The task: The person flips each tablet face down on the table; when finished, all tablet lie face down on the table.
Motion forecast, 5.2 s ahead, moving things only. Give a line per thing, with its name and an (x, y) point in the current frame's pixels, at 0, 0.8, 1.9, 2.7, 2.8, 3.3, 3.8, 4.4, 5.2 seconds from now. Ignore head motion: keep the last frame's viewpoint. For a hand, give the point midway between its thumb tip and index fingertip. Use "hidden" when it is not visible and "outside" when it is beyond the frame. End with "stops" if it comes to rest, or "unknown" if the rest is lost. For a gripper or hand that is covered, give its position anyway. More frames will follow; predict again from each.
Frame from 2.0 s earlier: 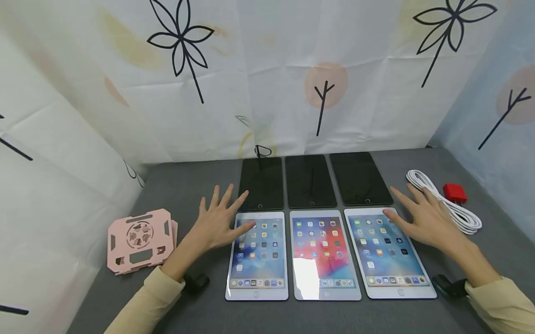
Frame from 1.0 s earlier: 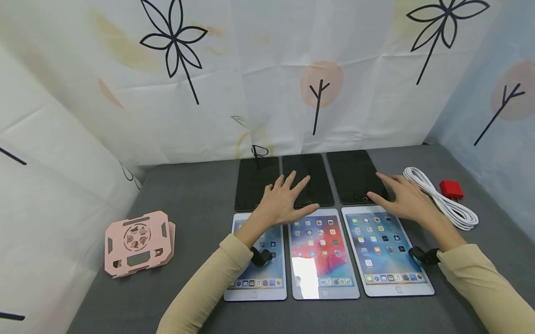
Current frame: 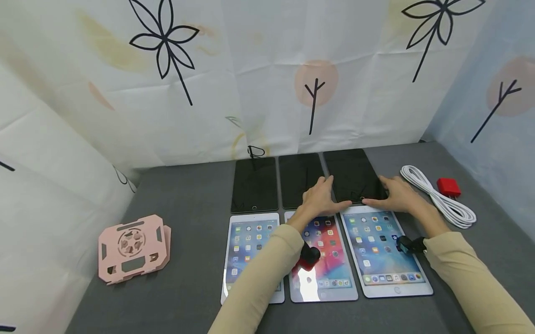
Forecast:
space gray tablet with black front: (354, 174) (354, 174) (356, 171) (358, 165) (358, 165) (362, 163) (364, 160) (362, 161) (351, 161)
left hand: (341, 188) (340, 191) (346, 191) (349, 190) (351, 189) (357, 189) (362, 188) (356, 178) (359, 166)
right hand: (374, 189) (375, 189) (374, 181) (371, 176) (374, 175) (377, 172) (376, 169) (373, 169) (359, 175)

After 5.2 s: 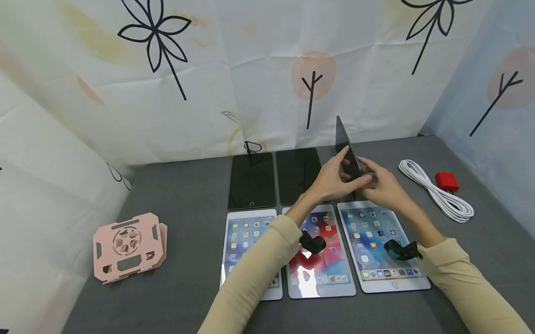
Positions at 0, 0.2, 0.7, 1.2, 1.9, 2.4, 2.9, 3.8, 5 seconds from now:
space gray tablet with black front: (349, 157) (349, 157) (346, 159) (342, 160) (340, 166) (348, 168) stops
left hand: (357, 161) (356, 160) (351, 158) (345, 159) (329, 167) (333, 177) (336, 184) (336, 186) (336, 188)
right hand: (357, 171) (350, 184) (347, 193) (346, 190) (356, 184) (367, 181) (370, 184) stops

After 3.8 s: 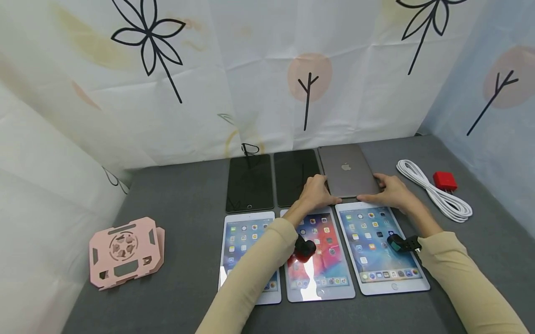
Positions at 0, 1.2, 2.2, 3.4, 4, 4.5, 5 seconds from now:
space gray tablet with black front: (298, 176) (298, 176) (298, 176) (300, 174) (304, 170) (314, 167) (322, 164)
left hand: (334, 187) (333, 190) (281, 189) (282, 193) (287, 192) (298, 190) (310, 190)
right hand: (369, 186) (367, 186) (323, 193) (317, 188) (321, 182) (330, 178) (338, 174)

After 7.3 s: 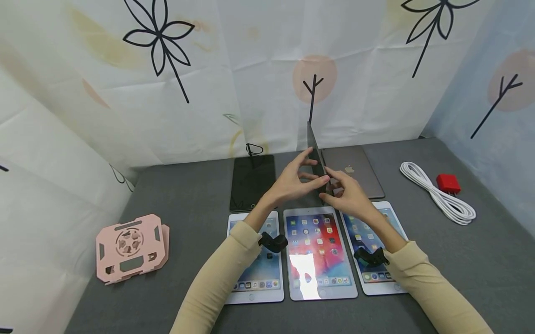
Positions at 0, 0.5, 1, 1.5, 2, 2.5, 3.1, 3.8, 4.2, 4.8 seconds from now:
space gray tablet with black front: (318, 161) (311, 164) (304, 167) (301, 169) (306, 171) (305, 175) stops
left hand: (318, 162) (311, 162) (297, 167) (284, 171) (288, 176) (293, 190) (287, 191) stops
right hand: (323, 182) (318, 192) (315, 192) (317, 188) (322, 188) stops

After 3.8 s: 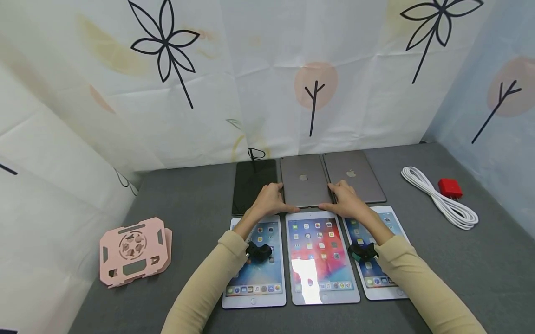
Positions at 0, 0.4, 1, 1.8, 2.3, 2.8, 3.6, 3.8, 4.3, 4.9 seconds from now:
space gray tablet with black front: (255, 186) (255, 186) (255, 186) (255, 186) (255, 186) (255, 186) (256, 185) (255, 183) (255, 178) (272, 171)
left hand: (289, 197) (289, 196) (289, 197) (267, 193) (239, 195) (237, 198) (238, 198) (239, 198) (242, 196) (262, 193)
right hand: (324, 195) (323, 196) (324, 196) (308, 198) (287, 197) (275, 200) (273, 198) (271, 196) (269, 187) (281, 181)

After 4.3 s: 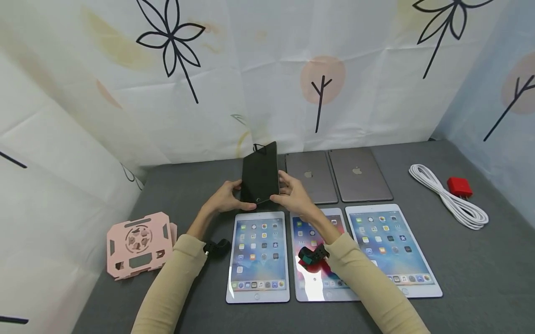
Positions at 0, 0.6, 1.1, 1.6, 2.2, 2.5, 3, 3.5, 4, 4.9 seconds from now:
space gray tablet with black front: (260, 174) (277, 168) (286, 168) (285, 167) (279, 165) (278, 165) (271, 166) (269, 166) (261, 171) (258, 177)
left hand: (247, 192) (267, 190) (276, 191) (279, 190) (275, 190) (271, 183) (268, 170) (265, 170) (250, 172) (237, 184)
right hand: (274, 183) (286, 178) (293, 176) (290, 173) (278, 171) (276, 173) (270, 189) (272, 197) (269, 197) (276, 193)

